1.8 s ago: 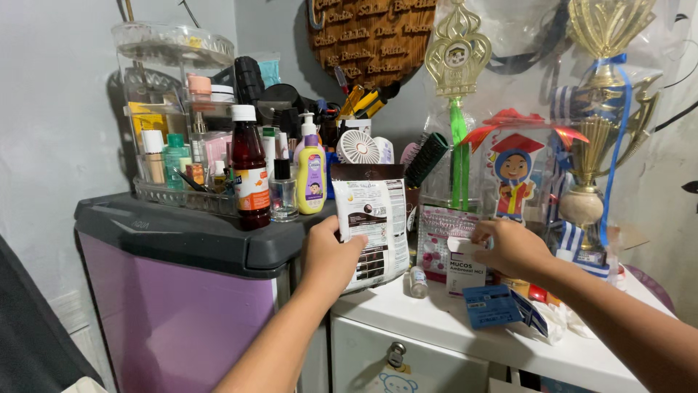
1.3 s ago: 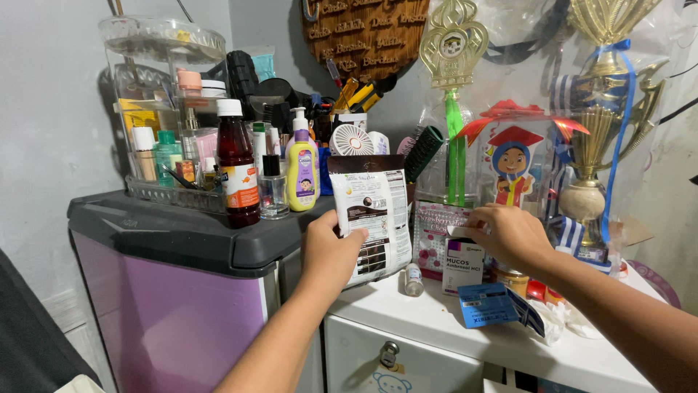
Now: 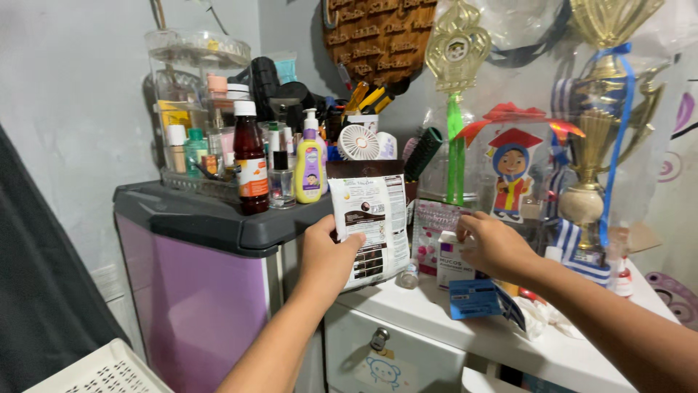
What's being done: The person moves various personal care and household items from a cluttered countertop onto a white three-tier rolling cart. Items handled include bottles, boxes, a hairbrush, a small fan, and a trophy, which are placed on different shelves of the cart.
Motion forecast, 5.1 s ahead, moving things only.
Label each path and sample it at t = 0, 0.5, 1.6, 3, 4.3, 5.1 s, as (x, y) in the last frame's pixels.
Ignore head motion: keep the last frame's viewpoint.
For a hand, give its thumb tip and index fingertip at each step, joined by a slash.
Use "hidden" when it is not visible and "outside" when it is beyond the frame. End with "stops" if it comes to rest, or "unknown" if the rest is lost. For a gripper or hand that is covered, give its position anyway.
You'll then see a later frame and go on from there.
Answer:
white and brown sachet: (371, 223) hidden (4, 278) (76, 381) (27, 380) (27, 380)
white and purple medicine box: (454, 260) (474, 252) (150, 296) outside hidden outside
brown cup with fan and hairbrushes: (410, 196) (410, 196) (410, 196) (410, 196) (410, 196) (362, 216)
right hand: (467, 256)/(463, 238) (487, 250)/(484, 230) (193, 275)/(181, 253) outside/(134, 383) (213, 225)/(208, 204) (379, 202)/(374, 191)

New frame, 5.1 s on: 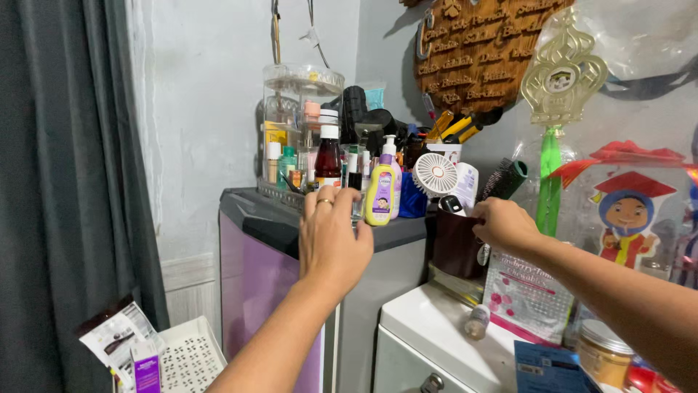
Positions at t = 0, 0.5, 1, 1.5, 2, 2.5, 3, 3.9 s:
brown cup with fan and hairbrushes: (458, 242) (468, 243) (478, 265) (470, 285) (445, 302) (363, 311) (246, 322) (191, 333)
left hand: (360, 222)/(355, 201) (363, 232)/(360, 204) (387, 241)/(385, 213) (420, 261)/(419, 235) (418, 267)/(397, 248) (349, 245)/(329, 227) (236, 265)/(213, 259) (140, 305)/(137, 287)
right hand: (479, 230)/(474, 216) (484, 236)/(484, 215) (503, 258)/(501, 238) (505, 282)/(508, 268) (478, 296)/(482, 281) (398, 299)/(399, 283) (285, 308)/(289, 292) (220, 325)/(223, 309)

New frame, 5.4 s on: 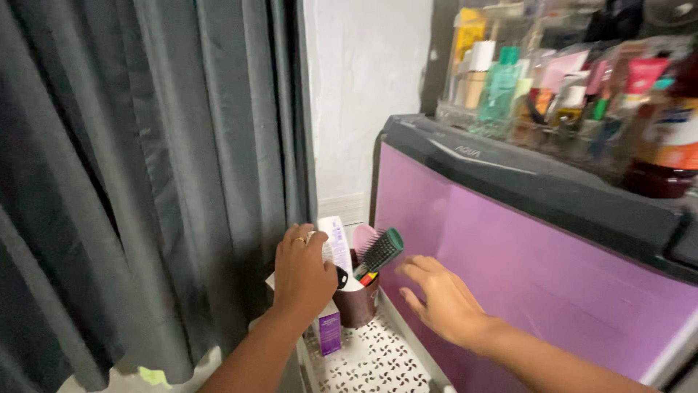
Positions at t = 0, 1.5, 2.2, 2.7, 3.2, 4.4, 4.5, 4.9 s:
left hand: (325, 263)/(323, 237) outside outside outside outside outside outside outside/(697, 163)
right hand: (404, 291)/(399, 269) outside outside outside outside (691, 116)/(694, 121) (687, 120)/outside (696, 130)/outside

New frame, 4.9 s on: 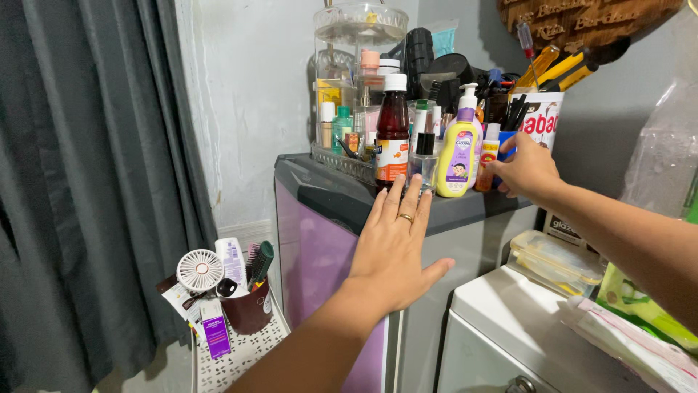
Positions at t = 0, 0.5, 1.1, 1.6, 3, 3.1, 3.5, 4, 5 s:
small orange bottle with white cap: (487, 158) (514, 192) stops
pink and silver chewables pouch: (633, 344) (633, 344) (633, 344) (645, 312) (551, 327) (553, 328) (556, 325) (545, 319) (439, 315)
green sachet: (648, 306) (648, 306) (648, 306) (668, 277) (492, 284) (494, 285) (493, 279) (481, 272) (383, 276)
small amber jar with silver lid: outside outside outside outside outside outside outside outside (593, 326)
left hand: (450, 262)/(422, 190) (464, 271)/(437, 205) (490, 291)/(480, 230) (543, 344)/(532, 310) (530, 321)/(527, 302) (532, 323)/(529, 303) (535, 318)/(529, 297) (522, 310)/(517, 293) (426, 306)/(424, 287)
right hand: (488, 169)/(505, 154) (517, 226)/(527, 197) outside (686, 308)/(690, 309) outside outside outside outside (566, 279)/(571, 245)

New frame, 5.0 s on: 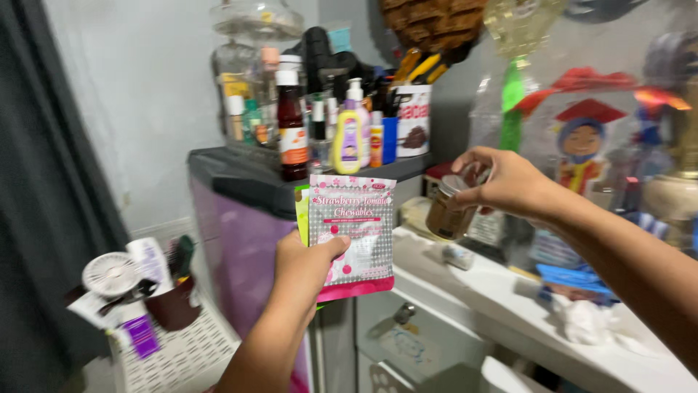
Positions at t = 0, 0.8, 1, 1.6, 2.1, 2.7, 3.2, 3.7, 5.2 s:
pink and silver chewables pouch: (352, 236) (181, 311) (200, 314) (210, 324) (194, 330) stops
green sachet: (303, 214) hidden hidden (206, 292) (196, 293) (196, 293) (196, 293) (196, 293) hidden
small amber jar with silver lid: (453, 207) (233, 313) (227, 320) (226, 333) (252, 328) (221, 337) stops
plastic-wrapped bundle of trophies: (589, 131) (589, 131) (589, 131) (589, 131) (589, 131) (589, 131) (589, 131) (589, 131) (620, 147)
left hand: (346, 240)/(344, 226) (178, 317)/(177, 319) (196, 322)/(194, 323) (198, 334)/(190, 334) (178, 321)/(165, 302) (212, 256)/(195, 239) (322, 191)/(305, 163) (471, 215)/(456, 183) (515, 196)/(477, 149)
right hand: (453, 203)/(457, 178) (256, 319)/(266, 283) (247, 329)/(260, 293) (242, 341)/(250, 314) (270, 332)/(269, 317) (270, 242)/(272, 236) (404, 205)/(406, 200) (629, 236)/(632, 228) (649, 223)/(670, 200)

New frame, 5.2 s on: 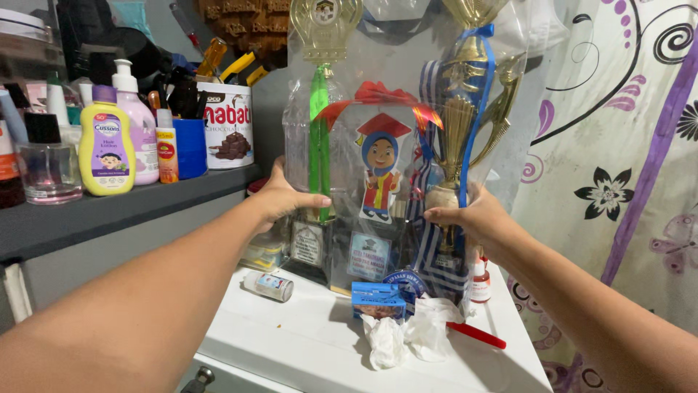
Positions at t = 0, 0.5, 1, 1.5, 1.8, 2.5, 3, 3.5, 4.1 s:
plastic-wrapped bundle of trophies: (390, 147) (367, 149) (384, 130) (386, 117) (373, 110) (268, 94) (21, 136) hidden outside
left hand: (326, 205)/(290, 159) (301, 210)/(274, 165) (312, 174)/(280, 130) (311, 166)/(276, 119) (291, 159)/(255, 110) (154, 153)/(89, 81) outside unknown
right hand: (430, 216)/(444, 193) (408, 218)/(415, 195) (431, 190)/(437, 167) (437, 177)/(444, 149) (423, 172)/(427, 143) (342, 155)/(342, 128) (155, 245)/(163, 189) outside outside

